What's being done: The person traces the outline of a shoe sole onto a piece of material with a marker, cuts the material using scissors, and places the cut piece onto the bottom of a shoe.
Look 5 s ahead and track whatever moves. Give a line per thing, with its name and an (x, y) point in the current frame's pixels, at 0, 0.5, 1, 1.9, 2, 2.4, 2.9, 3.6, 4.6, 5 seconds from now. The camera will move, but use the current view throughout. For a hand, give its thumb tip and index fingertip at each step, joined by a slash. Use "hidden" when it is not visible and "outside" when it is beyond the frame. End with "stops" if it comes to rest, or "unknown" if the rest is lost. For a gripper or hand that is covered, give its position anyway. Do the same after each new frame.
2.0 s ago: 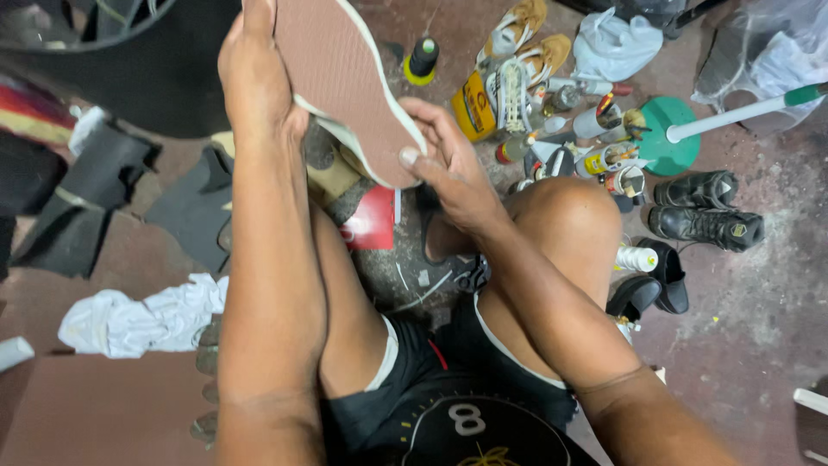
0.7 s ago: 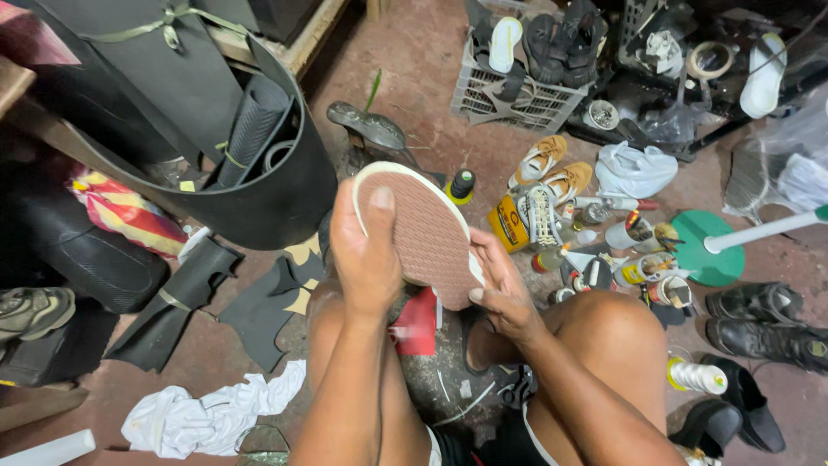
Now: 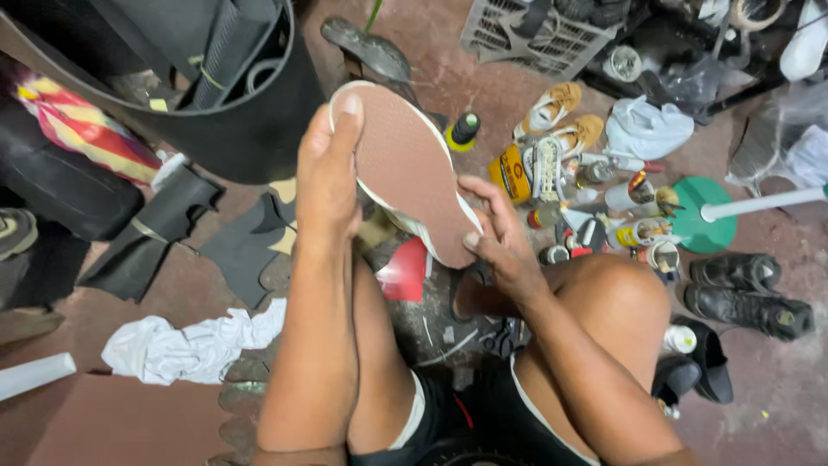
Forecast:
pinkish-brown sole cutout: (408, 168) (400, 172) (402, 167) (395, 158) (395, 164) (394, 166) (371, 165) (390, 171) (443, 139) (418, 133)
white sneaker: (405, 217) (392, 212) (397, 204) (389, 164) (384, 200) (384, 199) (373, 168) (382, 201) (363, 277) (367, 266)
left hand: (346, 101)/(371, 100) (323, 106)/(353, 96) (334, 102)/(360, 93) (322, 95)/(349, 84) (326, 97)/(352, 91) (326, 99)/(347, 100) (297, 107)/(323, 95) (324, 106)/(342, 108) (384, 199)/(377, 194) (417, 170)/(416, 152)
right hand: (470, 242)/(464, 182) (456, 227)/(452, 170) (459, 224)/(443, 172) (447, 232)/(455, 175) (442, 222)/(445, 167) (436, 214)/(436, 167) (423, 236)/(433, 173) (407, 246)/(438, 168) (473, 214)/(452, 176) (457, 215)/(451, 168)

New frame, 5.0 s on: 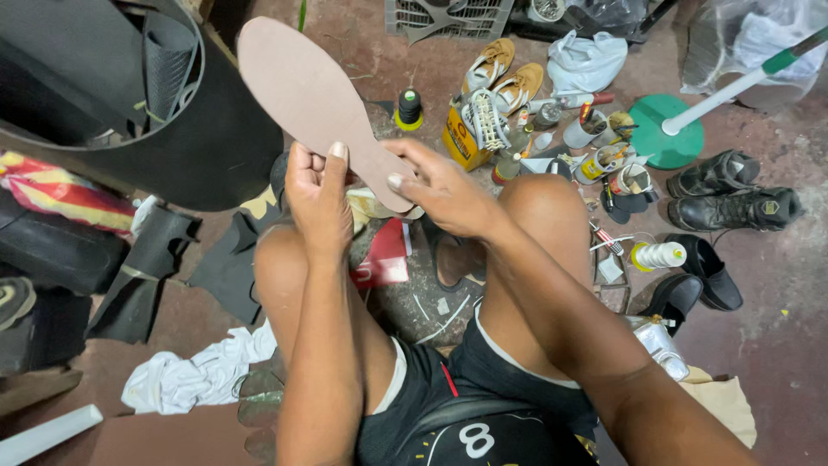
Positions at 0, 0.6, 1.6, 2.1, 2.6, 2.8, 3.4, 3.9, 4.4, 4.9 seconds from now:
pinkish-brown sole cutout: (323, 110) (314, 192) (341, 118) (394, 142) (419, 214) (417, 239) (416, 244) (417, 252) stops
black marker pen: hidden hidden hidden (522, 220) (583, 211) (551, 222) (530, 234) (511, 236) (505, 232) (504, 232)
left hand: (337, 146)/(333, 129) (293, 185)/(306, 185) (363, 163)/(351, 162) (403, 171)/(388, 141) (425, 229)/(412, 213) (427, 253)/(414, 238) (432, 258)/(408, 244) (428, 257)/(406, 241) (430, 258)/(408, 242) (431, 257)/(411, 246)
right hand: (379, 175)/(362, 134) (575, 304)/(566, 301) (503, 225)/(503, 216) (524, 219)/(517, 206) (558, 229)/(538, 220) (519, 238)/(500, 233) (492, 242)/(481, 243) (475, 250)/(477, 238) (469, 243)/(471, 232) (467, 242)/(474, 233)

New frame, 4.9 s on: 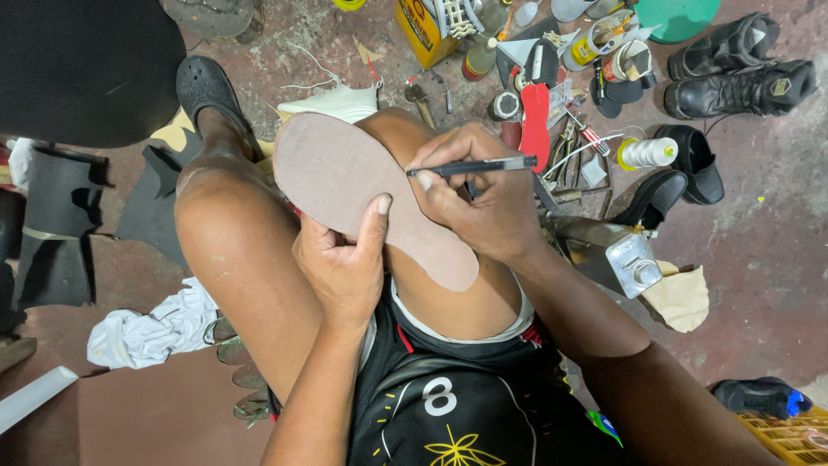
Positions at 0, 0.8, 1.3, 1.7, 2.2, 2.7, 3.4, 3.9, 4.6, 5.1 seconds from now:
pinkish-brown sole cutout: (366, 194) (370, 191) (370, 193) (372, 194) (369, 192) (368, 190) (373, 179) stops
black marker pen: (472, 166) (471, 165) (476, 175) (473, 166) (478, 179) (481, 192) (487, 168) (482, 168) (479, 166) (482, 184)
left hand: (381, 200)/(356, 187) (384, 198)/(358, 189) (385, 198)/(357, 185) (388, 198)/(358, 185) (385, 197)/(357, 186) (383, 196)/(355, 185) (382, 186)/(356, 165) (382, 188)/(361, 171) (379, 185)/(352, 166) (380, 185)/(351, 166)
right hand: (426, 180)/(433, 168) (423, 175)/(429, 171) (427, 187)/(436, 181) (426, 177)/(430, 167) (428, 192)/(437, 183) (429, 205)/(441, 197) (440, 179)/(444, 167) (436, 178)/(441, 167) (432, 176)/(439, 164) (432, 197)/(435, 188)

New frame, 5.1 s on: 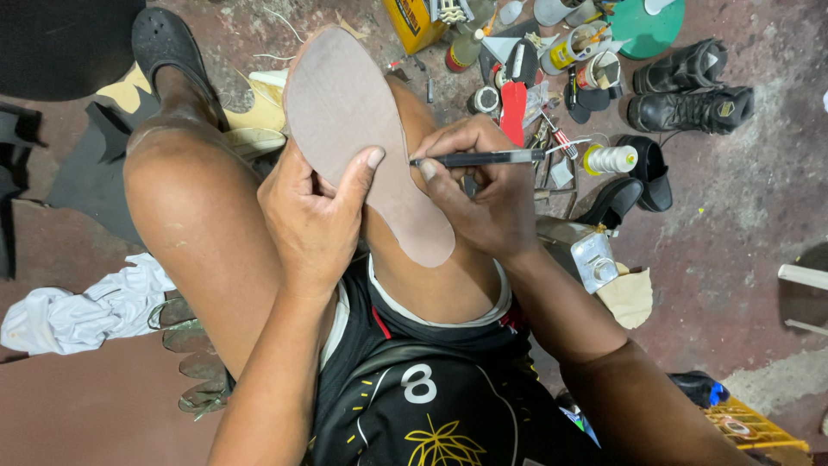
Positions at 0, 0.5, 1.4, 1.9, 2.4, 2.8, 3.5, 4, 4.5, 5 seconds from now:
pinkish-brown sole cutout: (365, 142) (366, 137) (377, 123) (372, 124) (364, 120) (365, 120) (358, 119) (337, 98) (206, 78) (212, 25)
black marker pen: (479, 158) (478, 175) (480, 175) (479, 176) (480, 190) (480, 190) (487, 203) (508, 117) (477, 135) hidden
left hand: (374, 151)/(343, 129) (375, 150)/(340, 119) (379, 128)/(342, 125) (372, 123)/(334, 120) (365, 112)/(326, 111) (363, 112)/(326, 107) (353, 108)/(317, 97) (332, 96)/(295, 66) (215, 79)/(162, 28) (243, 69)/(216, 56)
right hand: (427, 168)/(431, 159) (426, 184)/(434, 176) (435, 186)/(440, 174) (425, 189)/(436, 179) (433, 201)/(437, 191) (432, 201)/(438, 191) (443, 209)/(453, 200) (488, 124)/(486, 119) (459, 132)/(461, 147) (422, 94)/(428, 113)

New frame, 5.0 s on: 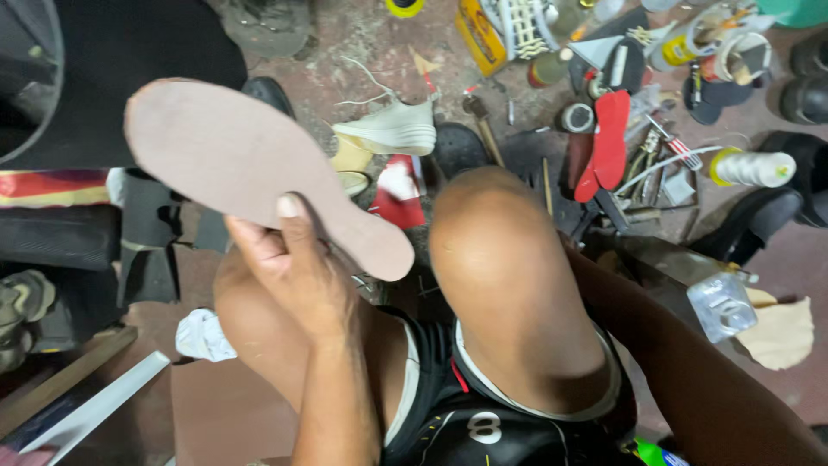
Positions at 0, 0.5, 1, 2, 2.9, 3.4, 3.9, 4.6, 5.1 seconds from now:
pinkish-brown sole cutout: (259, 168) (257, 182) (236, 190) (163, 203) (165, 80) (380, 118) (389, 115) (198, 56) (178, 71)
black-handled scissors: hidden hidden hidden hidden (390, 95) (455, 95) (468, 100) (408, 196) (400, 201)
left hand: (285, 206)/(266, 188) (295, 216)/(258, 187) (290, 217)/(243, 198) (221, 237)/(171, 215) (168, 136)/(114, 97) (379, 160)/(347, 106) (378, 147)/(400, 135) (267, 147)/(283, 146) (253, 152)/(270, 162)
right hand: (483, 127)/(491, 145) (486, 135)/(490, 148) (498, 191)/(496, 197) (572, 221)/(557, 209) (385, 227)/(386, 198) (423, 194)/(426, 179) (429, 189)/(439, 177) (445, 279)/(463, 250) (428, 277)/(453, 251)

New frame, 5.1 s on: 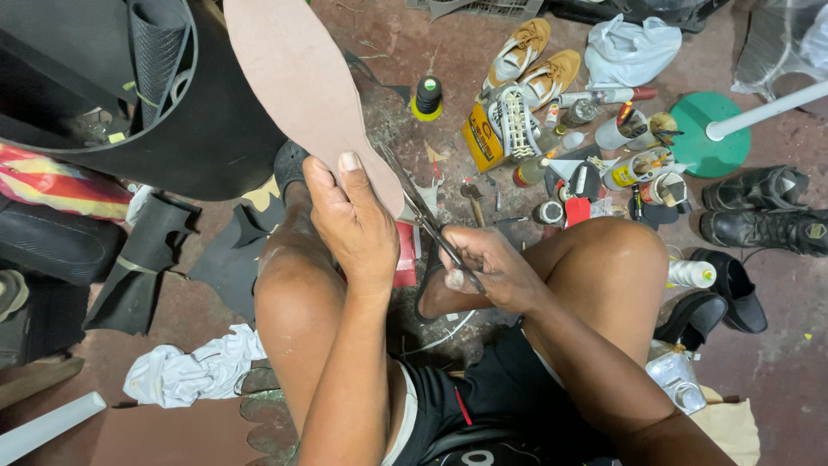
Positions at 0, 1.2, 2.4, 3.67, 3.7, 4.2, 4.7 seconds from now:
pinkish-brown sole cutout: (314, 97) (311, 97) (325, 101) (349, 104) (348, 105) (344, 103) (364, 111)
left hand: (346, 157)/(348, 170) (346, 155)/(348, 171) (355, 155)/(353, 173) (373, 162)/(368, 185) (373, 162)/(369, 184) (367, 161)/(368, 162) (383, 164)/(376, 189)

